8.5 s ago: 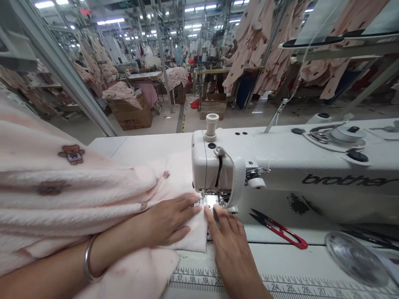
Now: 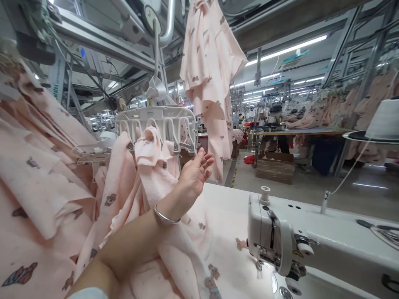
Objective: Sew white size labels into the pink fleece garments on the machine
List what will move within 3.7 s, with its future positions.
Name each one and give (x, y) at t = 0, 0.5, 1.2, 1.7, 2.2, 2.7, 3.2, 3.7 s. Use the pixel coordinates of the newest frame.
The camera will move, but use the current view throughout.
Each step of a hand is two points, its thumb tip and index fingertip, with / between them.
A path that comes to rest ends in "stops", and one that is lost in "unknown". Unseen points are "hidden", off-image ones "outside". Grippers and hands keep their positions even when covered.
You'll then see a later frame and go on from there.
pink fleece garment: (165, 220) (165, 220) (165, 220) (165, 220) (171, 220) (173, 220) (173, 226) (172, 227)
white size label: hidden hidden outside outside (255, 296) (260, 296) (260, 298) outside
left hand: (203, 149)/(206, 151) (201, 147)/(207, 144) outside/(249, 298) outside (248, 278)/(247, 282) (263, 291)/(256, 292) (259, 293)/(253, 295) (257, 292)/(251, 296)

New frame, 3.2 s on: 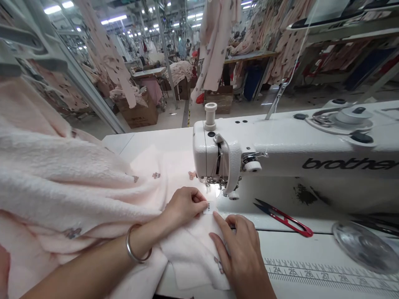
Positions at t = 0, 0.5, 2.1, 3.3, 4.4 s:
pink fleece garment: (103, 199) (104, 199) (109, 193) (109, 190) (106, 188)
white size label: (209, 206) (209, 206) (206, 200) (206, 195) (206, 189)
left hand: (209, 203)/(205, 206) (208, 203)/(204, 207) (197, 226)/(207, 208) (196, 218)/(206, 201) (197, 207)/(206, 195)

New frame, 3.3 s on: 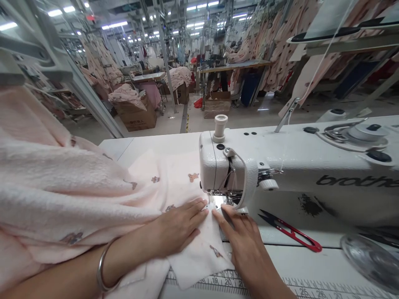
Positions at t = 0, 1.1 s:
left hand: (199, 231)/(209, 212) (200, 219)/(209, 206)
right hand: (229, 232)/(214, 211) (241, 233)/(216, 207)

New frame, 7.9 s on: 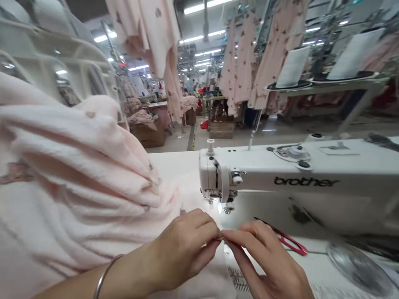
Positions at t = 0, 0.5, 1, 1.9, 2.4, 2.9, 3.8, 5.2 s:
pink fleece garment: (94, 195) (94, 195) (94, 195) (124, 203) (127, 202) (127, 202) (125, 201) (130, 202)
white size label: (221, 237) (219, 239) (218, 239) (213, 221) (212, 225) stops
left hand: (217, 243)/(220, 242) (220, 235)/(212, 241) (219, 232)/(211, 237) (209, 215)/(206, 219) (210, 219)/(208, 224) (209, 220)/(208, 225) (205, 255)/(214, 231) (200, 253)/(213, 234)
right hand: (242, 244)/(228, 234) (231, 238)/(228, 236) (224, 233)/(229, 252) (220, 251)/(221, 258) (220, 255)/(219, 232) (221, 255)/(218, 233) (222, 256)/(218, 233) (221, 205)/(225, 205)

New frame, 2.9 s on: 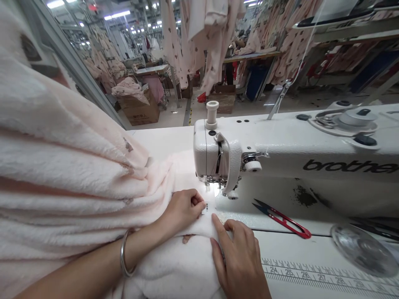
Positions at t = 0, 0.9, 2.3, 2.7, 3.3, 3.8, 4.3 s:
pink fleece garment: (100, 191) (97, 191) (107, 189) (110, 187) (107, 187) (107, 181) (108, 180)
white size label: (208, 208) (207, 208) (206, 209) (207, 209) (207, 207) (203, 192) (204, 192)
left hand: (205, 203)/(203, 208) (199, 240)/(209, 214) (194, 236)/(208, 217) (195, 236)/(209, 217) (195, 234)/(209, 212) (193, 220)/(205, 197) (195, 218)/(206, 198)
right hand: (216, 239)/(214, 217) (217, 239)/(214, 217) (218, 185)/(223, 185) (223, 186)/(223, 192) (231, 231)/(211, 209) (235, 220)/(209, 195) (236, 222)/(210, 196)

